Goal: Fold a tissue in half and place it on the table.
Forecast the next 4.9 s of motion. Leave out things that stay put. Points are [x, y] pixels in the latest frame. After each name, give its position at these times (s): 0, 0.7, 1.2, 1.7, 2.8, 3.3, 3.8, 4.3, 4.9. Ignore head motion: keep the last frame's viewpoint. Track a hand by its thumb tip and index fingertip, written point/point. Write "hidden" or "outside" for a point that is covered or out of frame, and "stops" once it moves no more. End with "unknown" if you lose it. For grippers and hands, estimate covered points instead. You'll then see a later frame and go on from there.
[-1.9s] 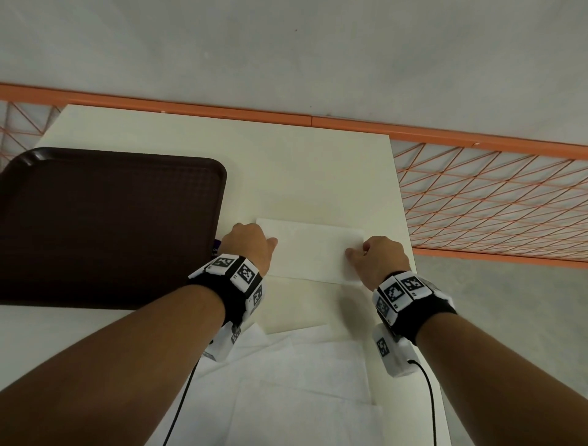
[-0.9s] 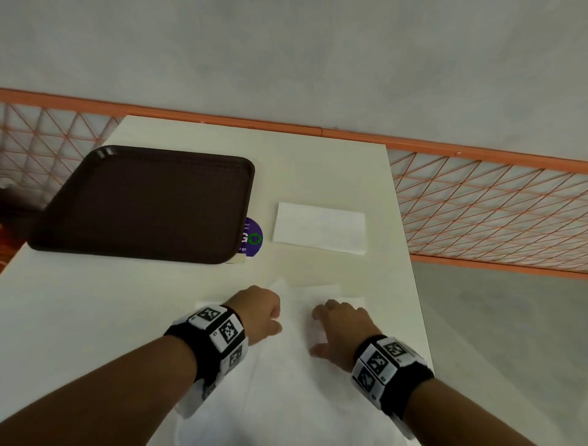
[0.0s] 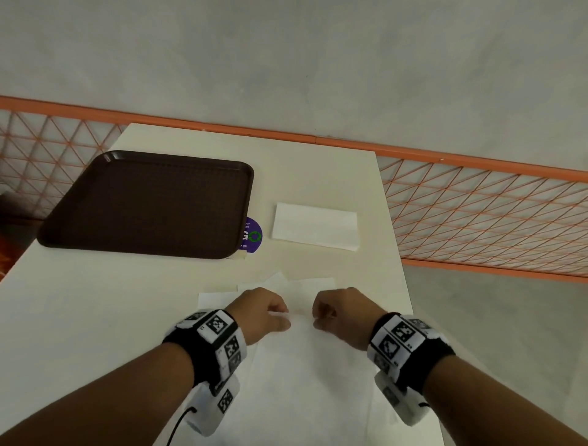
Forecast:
white paper tissue: [303, 360] [300, 324] [299, 339] [304, 327] [307, 327] [311, 280] [317, 227] stops
left hand: [289, 322]/[286, 320] [267, 281]/[272, 278] [284, 340]/[274, 314] [296, 321]/[296, 295] [273, 303]/[271, 302] [277, 248]/[274, 255] [285, 199]/[281, 203] [284, 199]/[268, 214] [293, 211]/[271, 215]
right hand: [315, 321]/[315, 318] [345, 297]/[343, 299] [325, 369]/[330, 339] [310, 318]/[312, 297] [345, 309]/[349, 314] [352, 265]/[357, 273] [353, 214]/[357, 218] [355, 212]/[363, 221] [345, 219]/[362, 230]

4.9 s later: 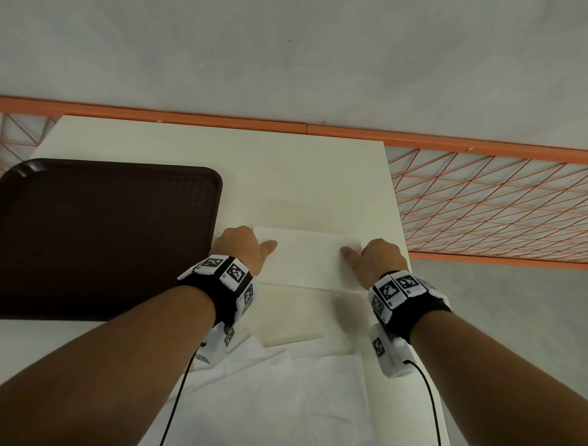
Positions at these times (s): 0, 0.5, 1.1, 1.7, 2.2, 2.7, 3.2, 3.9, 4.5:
white paper tissue: hidden [270, 418] [270, 418] [267, 427] [272, 400] [274, 384] [278, 376] [280, 362] [281, 401]
left hand: [273, 240]/[244, 246] [265, 309]/[243, 316] [243, 421]/[230, 385] [246, 406]/[239, 370] [228, 377]/[228, 378] [215, 389]/[219, 375] [219, 381]/[224, 370] [212, 374]/[222, 364] [228, 368]/[227, 370]
right hand: [344, 247]/[367, 259] [313, 341]/[328, 343] [269, 400]/[293, 378] [277, 403]/[289, 408] [316, 431]/[319, 434] [315, 384]/[320, 373] [316, 400]/[314, 393] [328, 378]/[324, 368] [336, 360]/[330, 374]

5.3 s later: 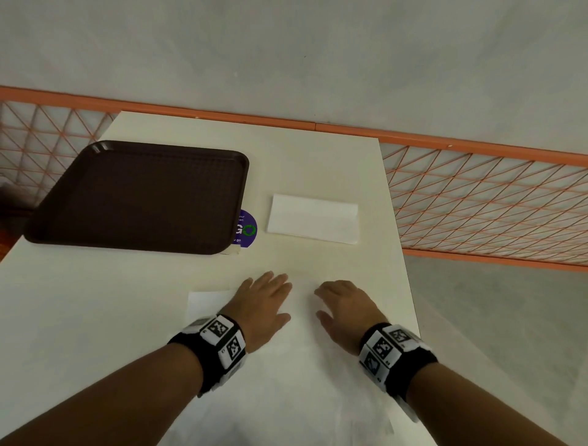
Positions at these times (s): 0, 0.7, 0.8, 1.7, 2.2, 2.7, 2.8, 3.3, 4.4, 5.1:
white paper tissue: [301, 315] [303, 315] [305, 315] [303, 318] [304, 321] [308, 303] [313, 298] [319, 219] stops
left hand: [290, 309]/[290, 277] [299, 313]/[291, 286] [298, 312]/[290, 288] [298, 315]/[297, 288] [285, 303]/[282, 294] [272, 283]/[273, 284] [273, 278]/[273, 280] [286, 206]/[287, 213] [286, 203]/[265, 214] [272, 326]/[273, 300]
right hand: [317, 307]/[313, 284] [308, 314]/[316, 290] [307, 313]/[318, 292] [306, 320]/[310, 301] [328, 313]/[331, 306] [341, 284]/[345, 290] [343, 278]/[348, 283] [352, 213]/[354, 217] [350, 212]/[367, 218] [288, 339]/[294, 312]

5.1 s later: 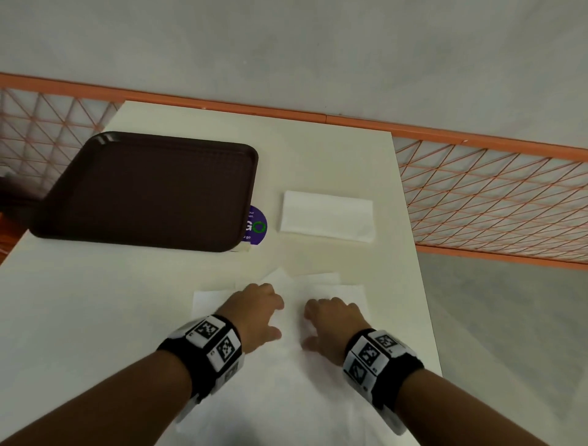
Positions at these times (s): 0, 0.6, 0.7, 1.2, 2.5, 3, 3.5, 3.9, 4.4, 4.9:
white paper tissue: [299, 345] [296, 349] [298, 339] [296, 343] [303, 340] [300, 344] [298, 345] [300, 345] [302, 340] [301, 316]
left hand: [285, 327]/[285, 300] [278, 306]/[279, 302] [277, 292]/[279, 290] [269, 320]/[274, 317] [297, 327]/[298, 316] [297, 323]/[292, 318] [287, 318]/[282, 317] [264, 315]/[261, 312] [259, 311]/[257, 308] [284, 280]/[287, 288]
right hand: [301, 341]/[306, 313] [314, 317]/[312, 309] [319, 303]/[315, 300] [310, 334]/[304, 330] [310, 333]/[310, 323] [316, 322]/[314, 319] [316, 317]/[318, 319] [341, 323]/[343, 326] [352, 313]/[356, 307] [335, 321]/[340, 321]

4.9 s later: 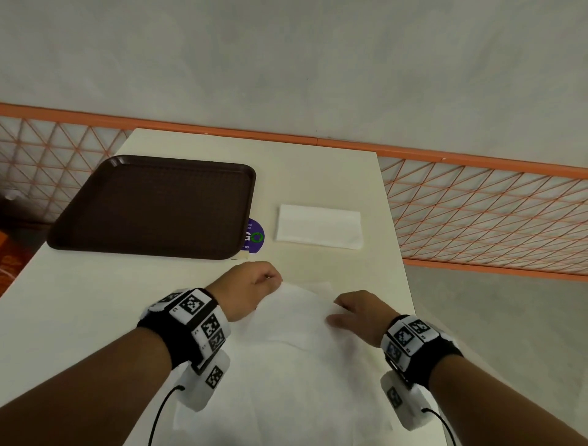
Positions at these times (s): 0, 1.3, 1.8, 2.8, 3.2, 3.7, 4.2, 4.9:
white paper tissue: [296, 317] [322, 221] [320, 226] stops
white paper tissue: hidden hidden hidden [283, 359] [283, 359] [273, 360] [280, 334] [297, 333]
left hand: [280, 280]/[282, 286] [284, 218]/[277, 226] [288, 220]/[273, 225] [272, 277]/[265, 280] [260, 325]/[254, 299] [260, 324]/[255, 300] [252, 287]/[246, 298] [270, 297]/[273, 297]
right hand: [326, 318]/[331, 318] [352, 219]/[357, 221] [354, 220]/[365, 221] [305, 288]/[309, 289] [268, 330]/[293, 320] [269, 335]/[277, 332] [302, 313]/[307, 311] [327, 301]/[319, 300]

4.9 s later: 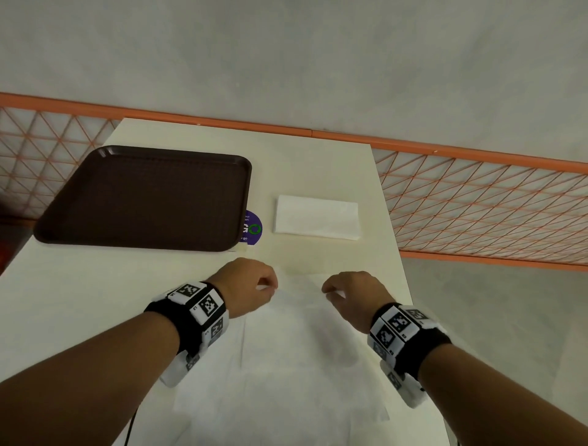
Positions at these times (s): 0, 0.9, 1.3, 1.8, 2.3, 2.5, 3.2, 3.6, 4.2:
white paper tissue: [300, 322] [301, 329] [301, 337] [311, 271] [319, 216] stops
left hand: [273, 286]/[275, 287] [283, 322]/[283, 300] [275, 318]/[272, 311] [288, 248]/[283, 255] [287, 198]/[279, 208] [288, 196]/[278, 201] [293, 205]/[273, 216] [287, 203]/[266, 209] [284, 319]/[278, 312]
right hand: [329, 290]/[321, 289] [308, 324]/[309, 302] [322, 318]/[322, 315] [347, 254]/[347, 256] [348, 210]/[352, 215] [346, 204]/[353, 212] [343, 211]/[357, 221] [350, 213]/[368, 215] [301, 305]/[304, 281]

